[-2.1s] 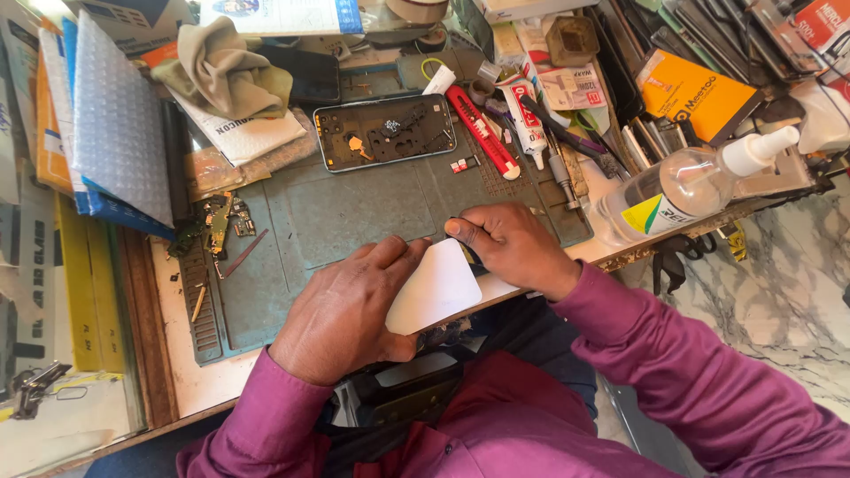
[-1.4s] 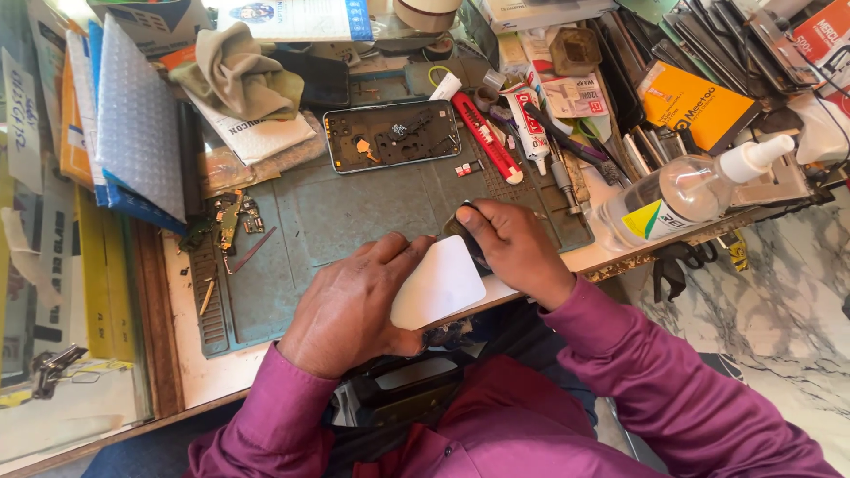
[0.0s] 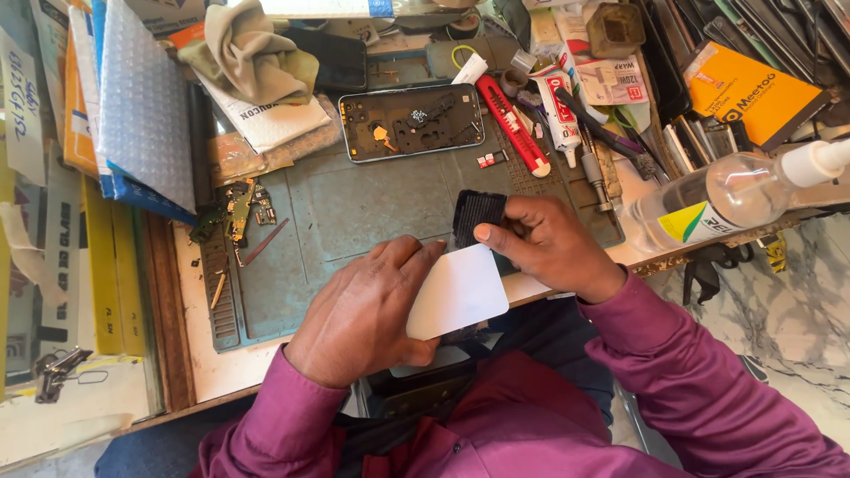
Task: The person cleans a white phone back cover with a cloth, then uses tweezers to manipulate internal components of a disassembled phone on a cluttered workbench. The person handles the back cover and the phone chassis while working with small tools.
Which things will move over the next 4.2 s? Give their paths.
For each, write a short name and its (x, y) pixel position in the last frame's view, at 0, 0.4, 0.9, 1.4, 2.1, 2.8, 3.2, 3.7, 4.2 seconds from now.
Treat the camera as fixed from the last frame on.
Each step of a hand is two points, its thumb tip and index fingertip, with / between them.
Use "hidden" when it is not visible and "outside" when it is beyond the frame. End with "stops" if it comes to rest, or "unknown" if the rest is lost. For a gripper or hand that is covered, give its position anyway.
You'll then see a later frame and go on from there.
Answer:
pale blue-white phone back cover: (445, 296) (448, 294) (450, 284) (446, 286) (434, 272) (439, 267) (436, 270) (455, 264) (457, 262)
phone body with battery: (442, 299) (445, 299) (451, 290) (442, 289) (434, 277) (436, 270) (434, 273) (455, 270) (457, 267)
thin dark pry card: (479, 218) (490, 221) (490, 228) (476, 236) (475, 207) (465, 209) (459, 210) (510, 206) (528, 202)
left hand: (426, 339)/(437, 243) (429, 339)/(443, 242) (442, 326)/(447, 237) (447, 329)/(439, 246) (438, 317)/(409, 234) (436, 316)/(408, 250) (437, 316)/(408, 249) (439, 323)/(404, 224) (432, 321)/(402, 244)
right hand: (478, 234)/(496, 246) (483, 244)/(482, 241) (478, 263)/(476, 270) (464, 265)/(494, 280) (469, 232)/(487, 243) (467, 238)/(490, 247) (460, 246)/(499, 260) (505, 232)/(508, 253) (518, 231)/(525, 252)

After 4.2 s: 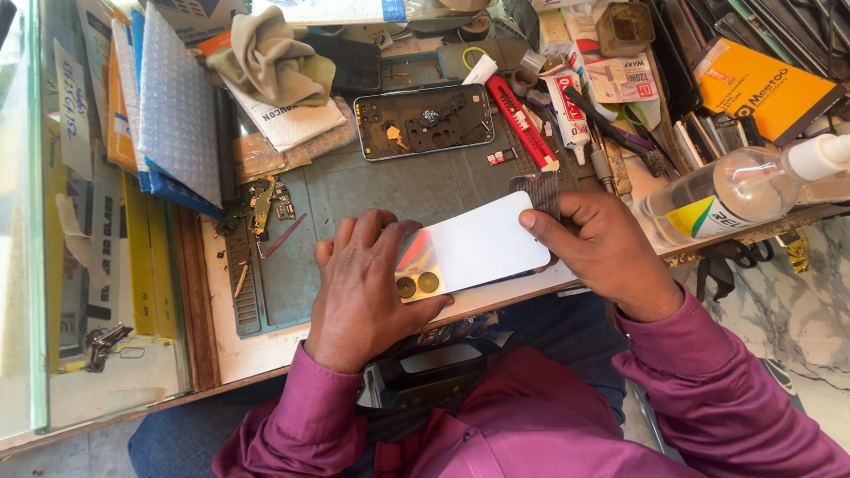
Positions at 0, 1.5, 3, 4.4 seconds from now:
pale blue-white phone back cover: (467, 250) (481, 242) (488, 343) (489, 364)
phone body with battery: (467, 254) (481, 245) (492, 340) (489, 364)
thin dark pry card: (537, 193) (541, 195) (503, 264) (527, 277)
left hand: (444, 305)/(415, 232) (454, 283)/(393, 183) (438, 278)/(455, 273) (521, 325)/(481, 287)
right hand: (527, 220)/(534, 242) (535, 247)/(520, 236) (506, 282)/(497, 274) (501, 286)/(509, 294)

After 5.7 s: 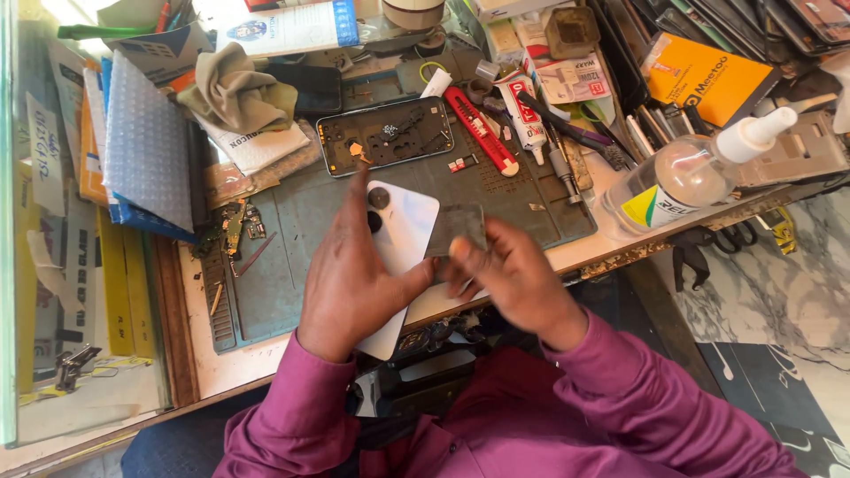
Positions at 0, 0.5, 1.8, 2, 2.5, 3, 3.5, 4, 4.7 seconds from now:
pale blue-white phone back cover: (396, 259) (399, 265) (409, 271) (412, 276) (411, 278) (415, 279) (420, 282) (421, 282) (407, 280)
phone body with battery: (396, 262) (399, 268) (409, 273) (412, 279) (411, 281) (415, 282) (420, 284) (421, 285) (407, 283)
thin dark pry card: (457, 231) (449, 251) (455, 248) (459, 258) (459, 262) (464, 274) (464, 273) (466, 275) (469, 209)
left hand: (426, 264)/(356, 164) (430, 276)/(369, 197) (432, 286)/(390, 204) (431, 296)/(398, 212) (429, 300)/(399, 214) (430, 303)/(403, 219) (432, 316)/(412, 230) (433, 316)/(414, 231) (441, 298)/(402, 208)
right hand: (460, 250)/(447, 252) (448, 238)/(453, 258) (460, 236)/(454, 254) (458, 238)/(458, 252) (454, 237)/(452, 253) (453, 245)/(463, 251) (449, 241)/(467, 250) (447, 245)/(467, 252) (487, 199)/(477, 208)

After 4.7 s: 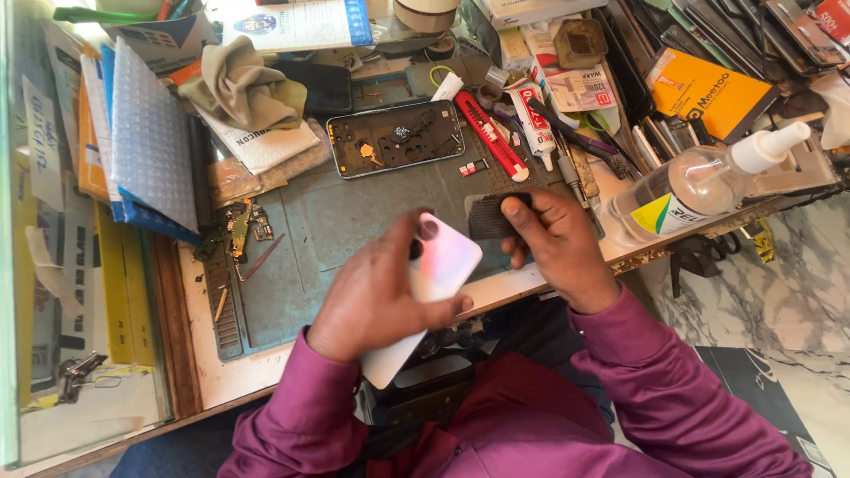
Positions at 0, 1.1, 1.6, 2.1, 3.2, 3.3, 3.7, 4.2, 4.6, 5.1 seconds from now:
pale blue-white phone back cover: (428, 285) (389, 267) (393, 256) (396, 260) (436, 271) (441, 270) (457, 297) (468, 314) (472, 326) (530, 329)
phone body with battery: (428, 288) (389, 267) (393, 256) (401, 260) (437, 269) (441, 269) (451, 287) (451, 254) (439, 257) (412, 281)
thin dark pry card: (494, 216) (499, 223) (512, 221) stops
left hand: (462, 304)/(424, 212) (426, 250)/(363, 173) (415, 231)/(348, 174) (438, 249)/(351, 177) (476, 288)/(375, 169) (475, 290)/(382, 173) (443, 256)/(433, 197) (403, 274)/(476, 239) (378, 260)/(470, 237) (322, 248)/(436, 221)
right hand: (507, 208)/(495, 216) (505, 242)/(500, 214) (458, 310)/(439, 254) (450, 333)/(446, 257) (483, 253)/(473, 245) (481, 256)/(473, 245) (470, 251)/(481, 253) (461, 283)/(477, 281) (465, 301)/(494, 302) (533, 283)/(539, 279)

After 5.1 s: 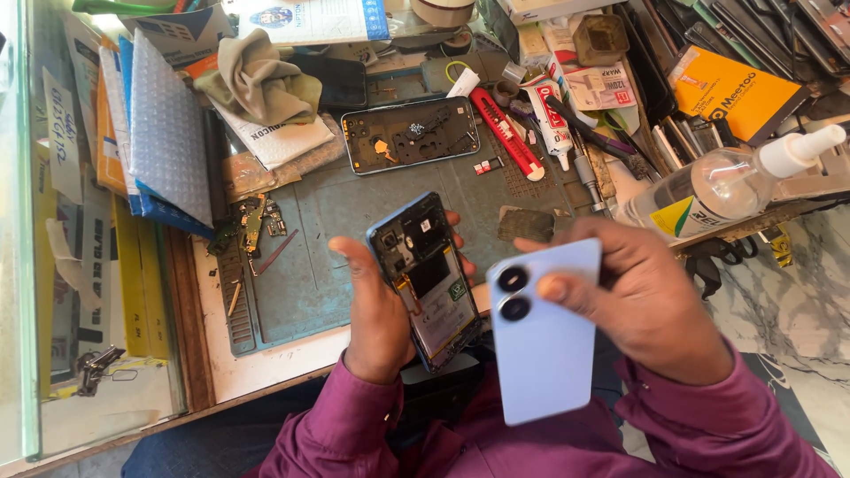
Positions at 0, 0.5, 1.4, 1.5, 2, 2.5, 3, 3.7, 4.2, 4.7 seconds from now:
pale blue-white phone back cover: (545, 332) (643, 223) (449, 123) (422, 134) (398, 147) (398, 174) stops
phone body with battery: (425, 280) (360, 262) (300, 258) (293, 256) (304, 256) (345, 255) (412, 248) (414, 259) stops
left hand: (335, 246)/(449, 220) (245, 226)/(359, 188) (169, 239)/(290, 185) (165, 242)/(277, 183) (181, 241)/(293, 185) (233, 268)/(307, 200) (313, 230)/(345, 234) (374, 266)/(340, 263) (383, 274)/(339, 248) (380, 280)/(340, 234)
right hand: (549, 285)/(556, 282) (677, 189)/(683, 182) (375, 151)/(350, 115) (362, 178)/(340, 143) (365, 202)/(338, 156) (419, 333)/(415, 214) (477, 290)/(458, 182) (532, 242)/(528, 196) (543, 233)/(553, 208) (585, 204)/(569, 187)

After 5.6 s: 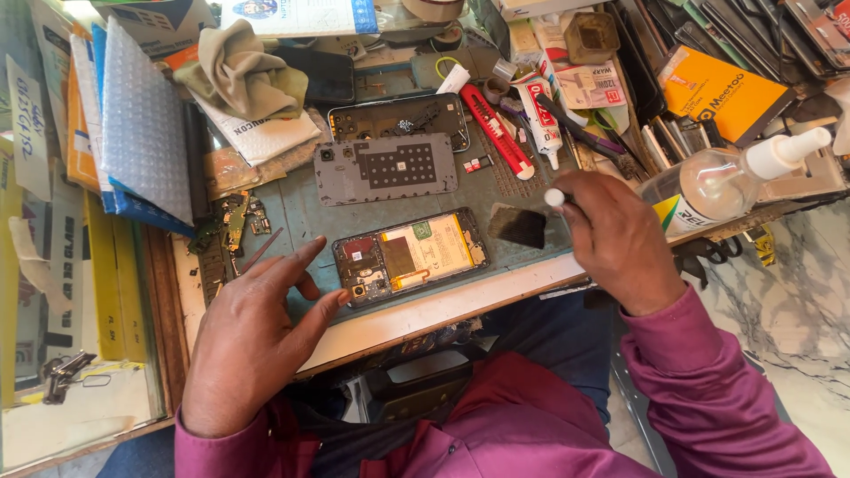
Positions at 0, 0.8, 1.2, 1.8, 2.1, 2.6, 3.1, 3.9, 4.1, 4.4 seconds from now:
small grey screwdriver: (564, 204) (512, 212) (472, 213) (503, 198) (530, 216) (528, 207) stops
left hand: (345, 290)/(326, 233) (359, 319)/(326, 236) (361, 324)/(325, 235) (361, 320)/(325, 241) (360, 317)/(328, 236) (368, 322)/(327, 232) (373, 307)/(342, 229) (380, 306)/(349, 301) (378, 315)/(347, 307) (374, 329)/(343, 312)
right hand: (564, 208)/(557, 187) (497, 215)/(487, 201) (470, 222)/(469, 207) (482, 214)/(485, 195) (523, 233)/(518, 212) (532, 221)/(533, 193) (488, 294)/(498, 284) (535, 262)/(559, 258) (530, 263)/(555, 263) (523, 248)/(550, 258)

